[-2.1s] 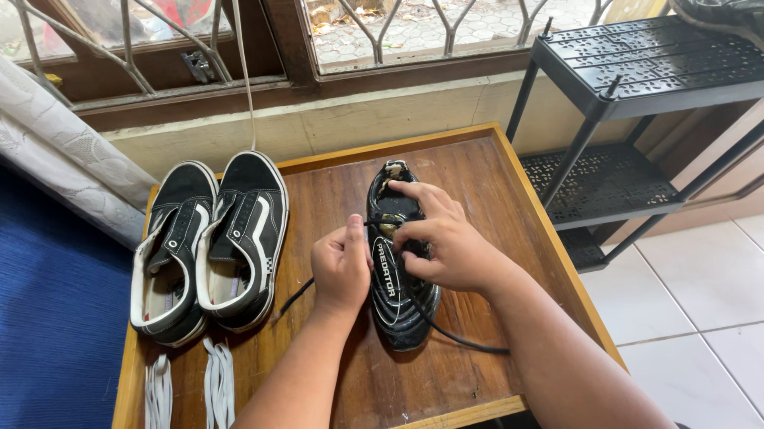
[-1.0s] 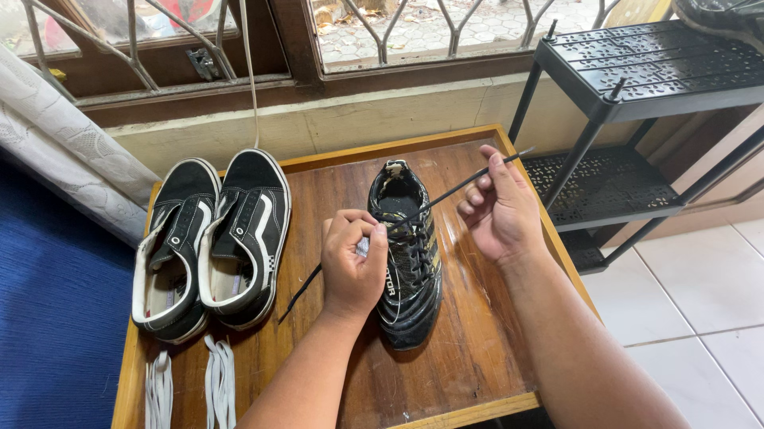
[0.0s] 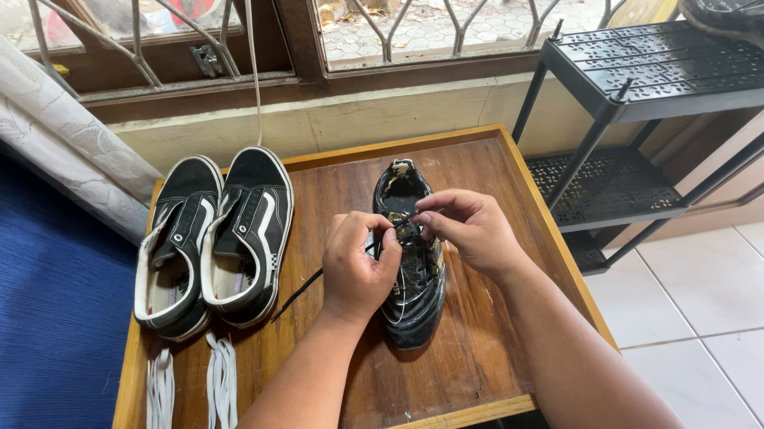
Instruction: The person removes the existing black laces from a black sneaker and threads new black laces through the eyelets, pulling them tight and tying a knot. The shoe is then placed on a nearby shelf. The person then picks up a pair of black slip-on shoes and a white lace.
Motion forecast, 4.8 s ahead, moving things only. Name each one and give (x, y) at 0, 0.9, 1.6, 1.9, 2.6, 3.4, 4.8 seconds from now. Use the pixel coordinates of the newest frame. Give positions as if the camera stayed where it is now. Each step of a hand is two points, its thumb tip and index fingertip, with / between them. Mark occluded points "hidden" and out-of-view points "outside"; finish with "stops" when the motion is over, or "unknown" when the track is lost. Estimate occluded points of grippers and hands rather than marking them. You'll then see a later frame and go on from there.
black Predator soccer shoe: (408, 260) (410, 260) (391, 283) (391, 291) (387, 294) (387, 294) (384, 280)
black shoelace: (407, 226) (407, 229) (400, 245) (399, 252) (399, 253) (401, 253) (404, 235)
left hand: (393, 231)/(387, 230) (408, 232)/(403, 225) (390, 230)/(386, 228) (393, 238)/(387, 239) (392, 244)/(389, 246) (395, 241)/(389, 247) (393, 232)/(381, 232)
right hand: (426, 218)/(420, 207) (415, 232)/(414, 229) (429, 219)/(407, 231) (428, 225)/(403, 238) (417, 237)/(402, 239) (415, 244)/(419, 246) (442, 198)/(448, 200)

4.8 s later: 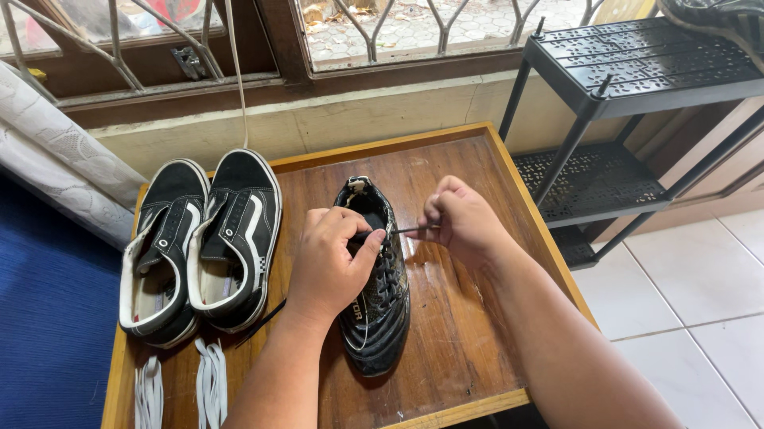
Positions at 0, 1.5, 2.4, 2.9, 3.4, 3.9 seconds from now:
black Predator soccer shoe: (374, 281) (370, 273) (376, 272) (372, 274) (378, 268) (379, 265)
left hand: (382, 233)/(370, 233) (362, 226)/(369, 233) (361, 233)/(369, 223) (360, 244)/(350, 251) (362, 225)/(363, 233) (357, 228)/(358, 235)
right hand: (431, 197)/(437, 198) (401, 229)/(396, 220) (434, 193)/(430, 200) (403, 229)/(409, 238) (415, 212)/(414, 223) (416, 219)/(419, 234)

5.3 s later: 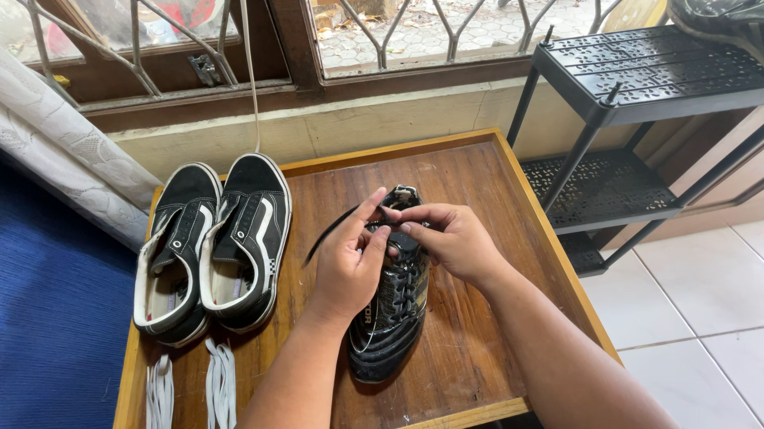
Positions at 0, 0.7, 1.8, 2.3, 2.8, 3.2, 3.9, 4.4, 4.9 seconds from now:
black Predator soccer shoe: (390, 288) (392, 289) (393, 287) (394, 287) (389, 284) (389, 285) (389, 286) (388, 286) (393, 257)
black shoelace: (393, 232) (401, 224) (401, 223) (397, 223) (400, 223) (402, 244) (400, 253) (400, 261) (402, 231)
left hand: (390, 231)/(385, 190) (406, 237)/(395, 195) (412, 235)/(398, 217) (390, 232)/(388, 222) (342, 213)/(346, 200) (341, 223)/(347, 218) (385, 253)/(386, 242) (376, 260)/(373, 259) (374, 236)/(373, 239)
right hand: (406, 228)/(398, 221) (415, 221)/(408, 215) (409, 228)/(402, 226) (411, 232)/(406, 231) (445, 202)/(442, 203) (478, 170)/(472, 189) (422, 251)/(428, 253) (422, 264)/(432, 272) (426, 232)/(427, 247)

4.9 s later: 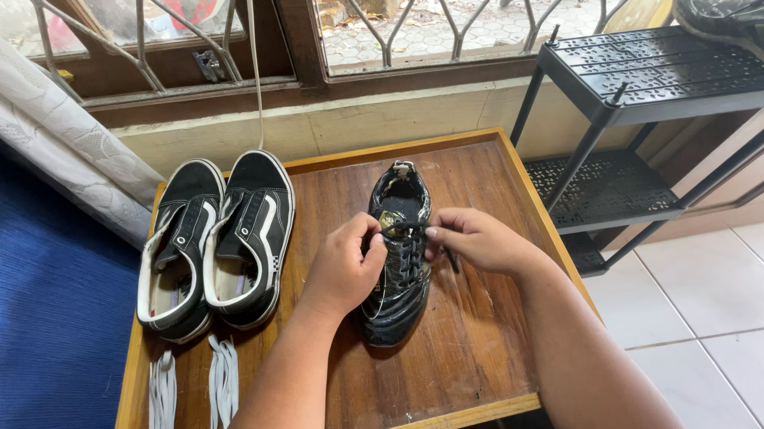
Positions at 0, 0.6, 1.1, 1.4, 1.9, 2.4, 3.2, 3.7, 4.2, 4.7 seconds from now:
left hand: (379, 236)/(377, 238) (382, 226)/(375, 238) (382, 226)/(376, 224) (382, 225)/(379, 219) (378, 221)/(379, 217) (371, 224)/(370, 223) (385, 243)/(391, 239) (389, 230)/(390, 230) (392, 234)/(391, 226) (394, 232)/(389, 237)
right hand: (429, 232)/(430, 247) (418, 224)/(411, 229) (417, 226)/(419, 226) (410, 225)/(412, 226) (418, 218)/(414, 219) (427, 220)/(427, 224) (422, 240)/(415, 241) (423, 235)/(414, 234) (419, 233)/(407, 227) (416, 224)/(405, 226)

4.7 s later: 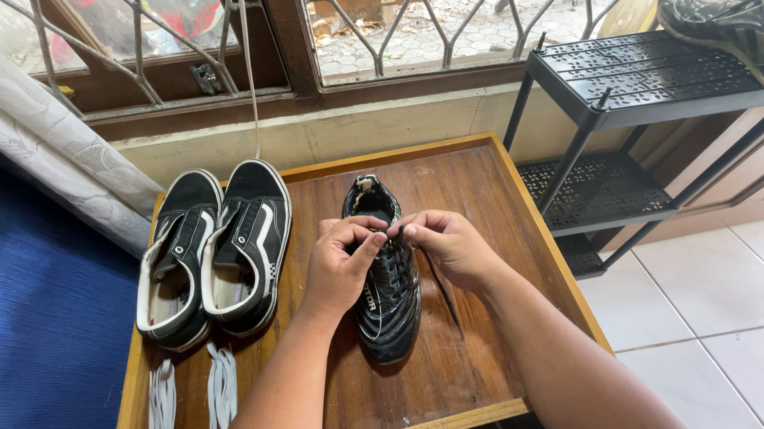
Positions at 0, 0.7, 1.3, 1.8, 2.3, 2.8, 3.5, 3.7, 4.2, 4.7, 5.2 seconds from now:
left hand: (387, 238)/(382, 243) (379, 232)/(380, 236) (382, 235)/(385, 228) (379, 242)/(372, 231) (389, 238)/(381, 233) (375, 236)/(379, 228) (388, 247)/(382, 230) (384, 238)/(383, 225) (382, 235)/(378, 224) stops
right hand: (408, 230)/(399, 232) (409, 226)/(400, 225) (401, 231)/(390, 213) (401, 232)/(394, 224) (395, 236)/(388, 232) (397, 235)/(388, 236) (398, 240)/(387, 238) (397, 239)/(390, 232) (397, 234)/(391, 227) stops

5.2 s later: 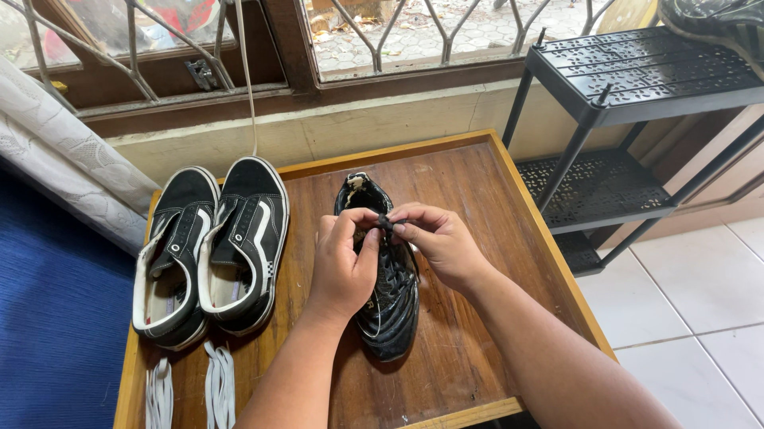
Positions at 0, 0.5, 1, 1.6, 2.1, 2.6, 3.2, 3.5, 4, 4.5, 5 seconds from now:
black Predator soccer shoe: (383, 269) (380, 270) (380, 270) (383, 270) (380, 270) (377, 270) (378, 270) (378, 271) (379, 269) (400, 244) (401, 262)
black shoelace: (384, 225) (382, 234) (384, 236) (384, 235) (379, 239) (376, 232) (378, 234) (378, 234) (381, 231) (404, 215) (404, 215)
left hand: (377, 231)/(377, 217) (369, 230)/(377, 219) (385, 242)/(380, 223) (378, 237)/(378, 224) (371, 228)/(368, 225) (338, 222)/(325, 221) (325, 228)/(308, 230) (325, 230)/(308, 232) (331, 225)/(324, 224) (387, 250)/(374, 211) (373, 280)/(364, 244)
right hand: (400, 227)/(393, 222) (398, 236)/(389, 229) (395, 240)/(387, 231) (396, 242)/(388, 234) (394, 246)/(387, 240) (409, 242)/(403, 239) (420, 245)/(413, 241) (421, 242)/(417, 243) (420, 236)/(416, 235) (429, 213)/(425, 184) (431, 261)/(425, 242)

